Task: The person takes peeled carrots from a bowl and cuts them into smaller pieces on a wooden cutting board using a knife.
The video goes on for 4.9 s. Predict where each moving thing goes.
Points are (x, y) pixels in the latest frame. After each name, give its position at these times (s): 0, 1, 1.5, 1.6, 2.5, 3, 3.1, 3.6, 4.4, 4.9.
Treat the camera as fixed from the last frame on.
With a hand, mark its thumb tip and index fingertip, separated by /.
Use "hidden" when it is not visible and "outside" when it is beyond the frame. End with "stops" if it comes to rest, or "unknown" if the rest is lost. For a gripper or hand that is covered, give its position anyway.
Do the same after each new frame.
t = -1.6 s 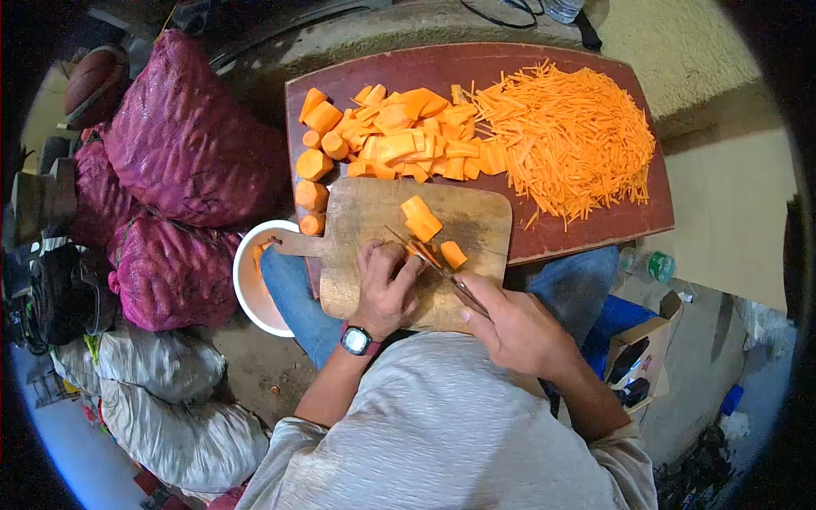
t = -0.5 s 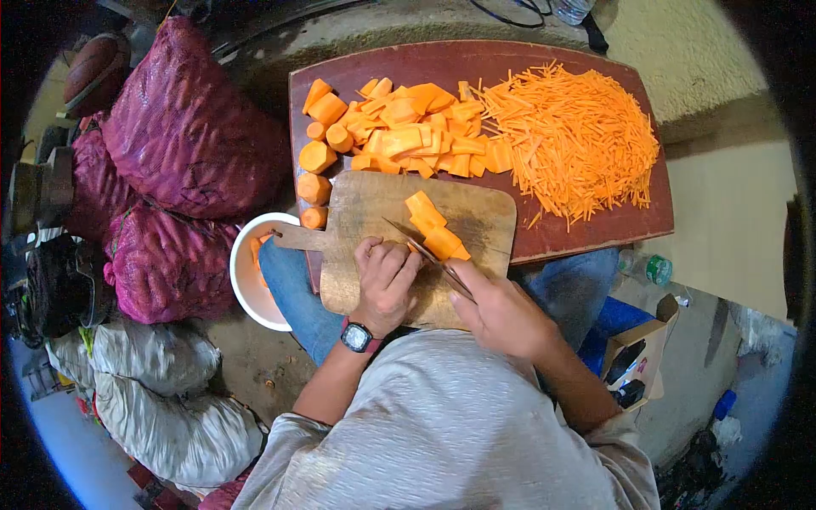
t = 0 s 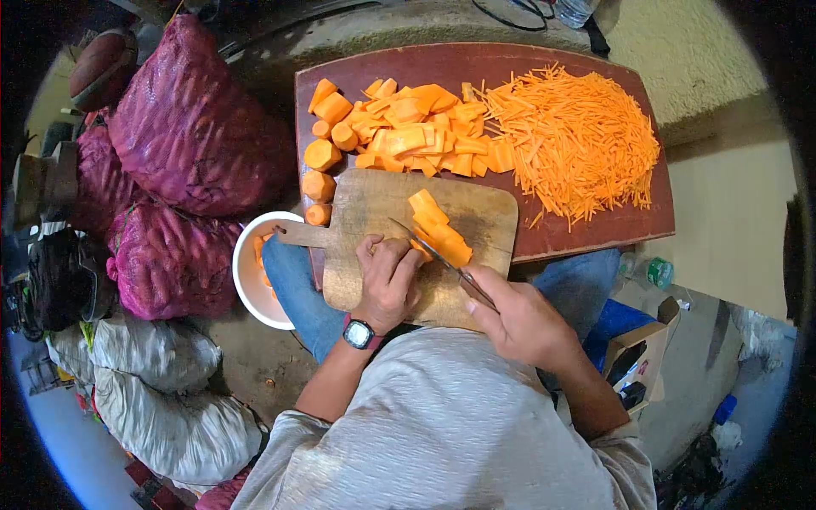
right hand: (470, 307)/(467, 272) (477, 314)/(472, 280) (470, 316)/(465, 278) (463, 309)/(460, 275) (469, 309)/(464, 275) (450, 290)/(447, 266) (448, 292)/(446, 262) (458, 302)/(456, 271) stops

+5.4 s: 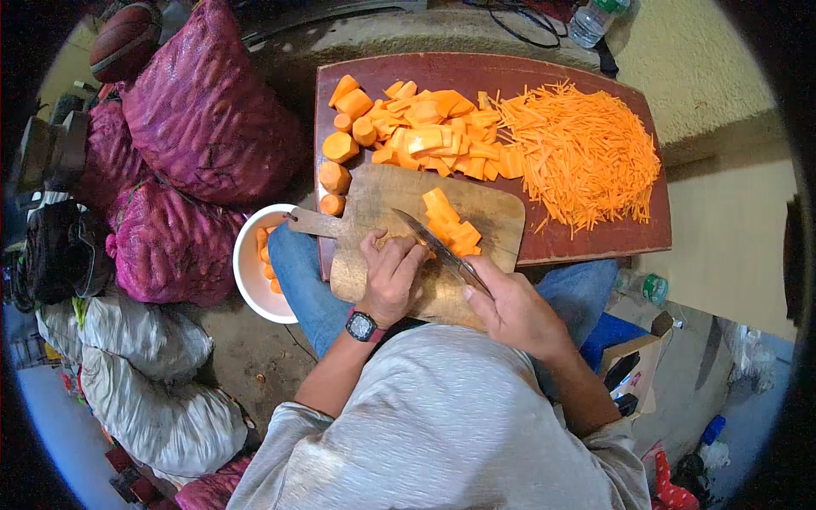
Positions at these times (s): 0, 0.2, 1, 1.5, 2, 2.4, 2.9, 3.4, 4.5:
kitchen knife: (445, 252) (446, 259) (449, 249) (448, 248) (448, 246) (446, 248) (441, 262) (462, 257) (479, 165)
bunch of carrot slices: (450, 222) (450, 222) (450, 222) (450, 222) (450, 222) (450, 222) (450, 222) (454, 226) (445, 157)
left hand: (415, 270)/(423, 248) (412, 264)/(422, 248) (414, 265)/(425, 247) (417, 267)/(423, 248) (420, 263)/(424, 249) (421, 265)/(425, 247) (412, 266)/(419, 249) (428, 256)/(427, 237) (404, 238)/(398, 223)
right hand: (468, 291)/(463, 266) (464, 292)/(462, 272) (469, 284)/(465, 261) (467, 281)/(462, 259) (468, 279)/(463, 258) (466, 281)/(462, 263) (454, 297)/(455, 275) (485, 298)/(478, 270) (504, 192)/(498, 178)

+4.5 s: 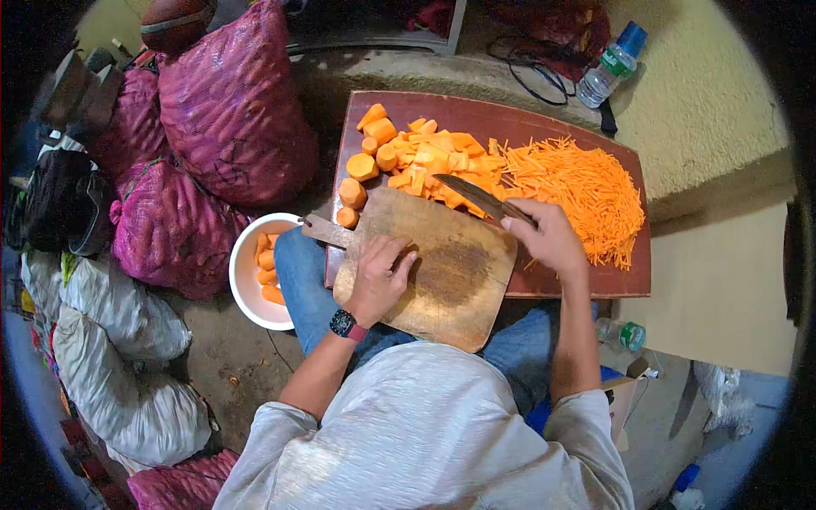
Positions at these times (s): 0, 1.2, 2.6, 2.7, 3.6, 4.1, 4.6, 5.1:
kitchen knife: (485, 200) (463, 244) (470, 248) (476, 258) (461, 308) (435, 279) (455, 302) (437, 287)
peeled carrot chunk: (386, 157) (386, 157) (400, 227) (411, 261) (423, 275) stops
left hand: (410, 256)/(407, 242) (361, 198)/(345, 177) (400, 244)/(393, 211) (413, 278)/(408, 249) (417, 300)/(427, 278) (414, 299)/(425, 277) (412, 301)/(425, 278) (411, 305)/(424, 281)
right hand: (503, 225)/(500, 213) (480, 267)/(479, 246) (484, 278)/(485, 254) (488, 291)/(487, 265) (480, 359)/(481, 325) (452, 318)/(450, 290) (478, 351)/(478, 314) (460, 334)/(459, 304)

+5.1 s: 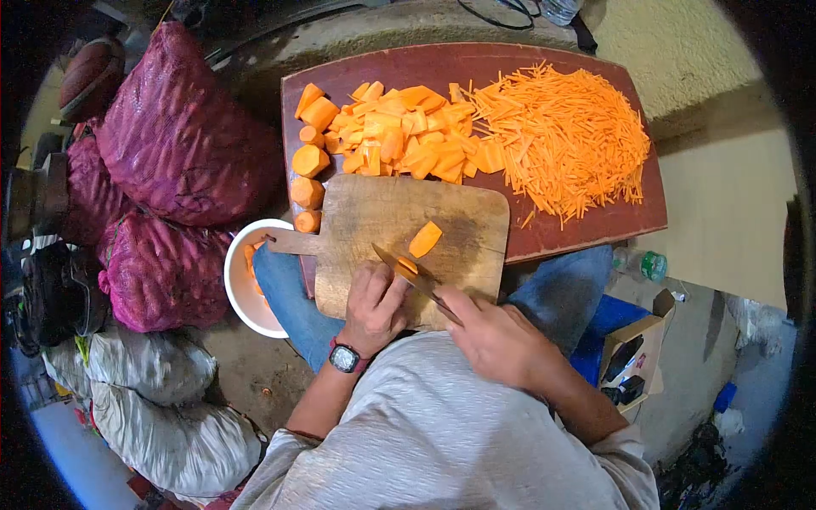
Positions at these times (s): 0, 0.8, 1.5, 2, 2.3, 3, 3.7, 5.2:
kitchen knife: (418, 283) (432, 301) (411, 282) (420, 296) (409, 271) (409, 280) (424, 300) (406, 281)
right hand: (455, 331)/(448, 296) (470, 353)/(461, 316) (444, 326)/(435, 288) (459, 346)/(450, 312) (440, 312)/(430, 282) (445, 323)/(436, 292) (460, 350)/(458, 316) (442, 321)/(436, 288)

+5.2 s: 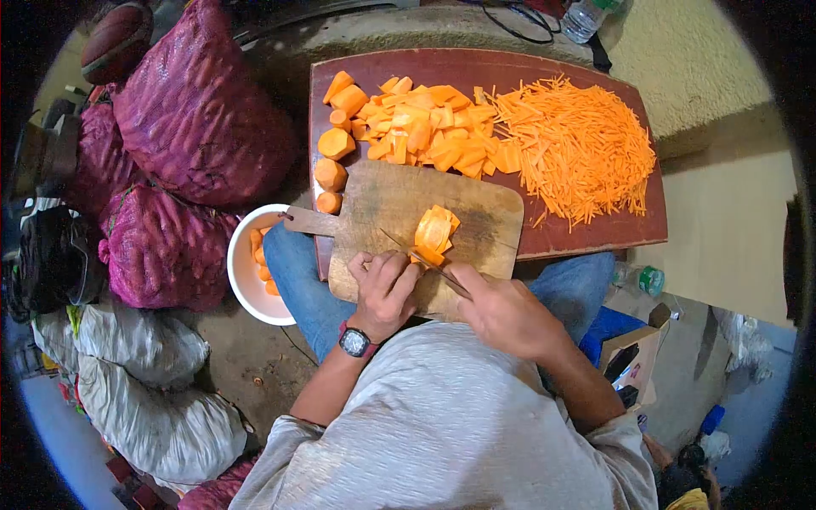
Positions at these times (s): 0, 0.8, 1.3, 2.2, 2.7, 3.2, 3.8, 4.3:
kitchen knife: (427, 264) (433, 265) (437, 278) (432, 270) (432, 280) (436, 268) (431, 279) (424, 249)
right hand: (460, 305)/(456, 273) (464, 301)/(462, 272) (476, 324)/(474, 298) (462, 310)/(460, 280) (469, 327)/(468, 301) (462, 305)/(465, 278) (466, 323)/(466, 296) (451, 284)/(449, 261)

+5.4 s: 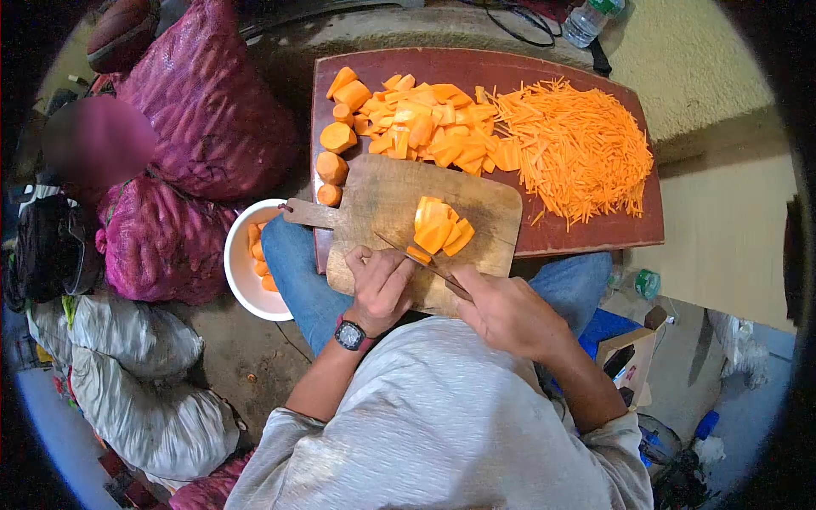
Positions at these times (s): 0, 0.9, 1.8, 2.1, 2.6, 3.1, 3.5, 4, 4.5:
kitchen knife: (428, 268) (436, 262) (429, 264) (419, 259) (419, 242) (424, 253) (420, 253) (419, 253) (418, 260)
right hand: (459, 306)/(459, 280) (467, 303)/(465, 278) (458, 302)/(454, 270) (449, 294)/(448, 268) (446, 278)/(443, 251) (453, 290)/(445, 259) (450, 289)/(444, 259) (451, 291)/(444, 262) (450, 298)/(445, 268)

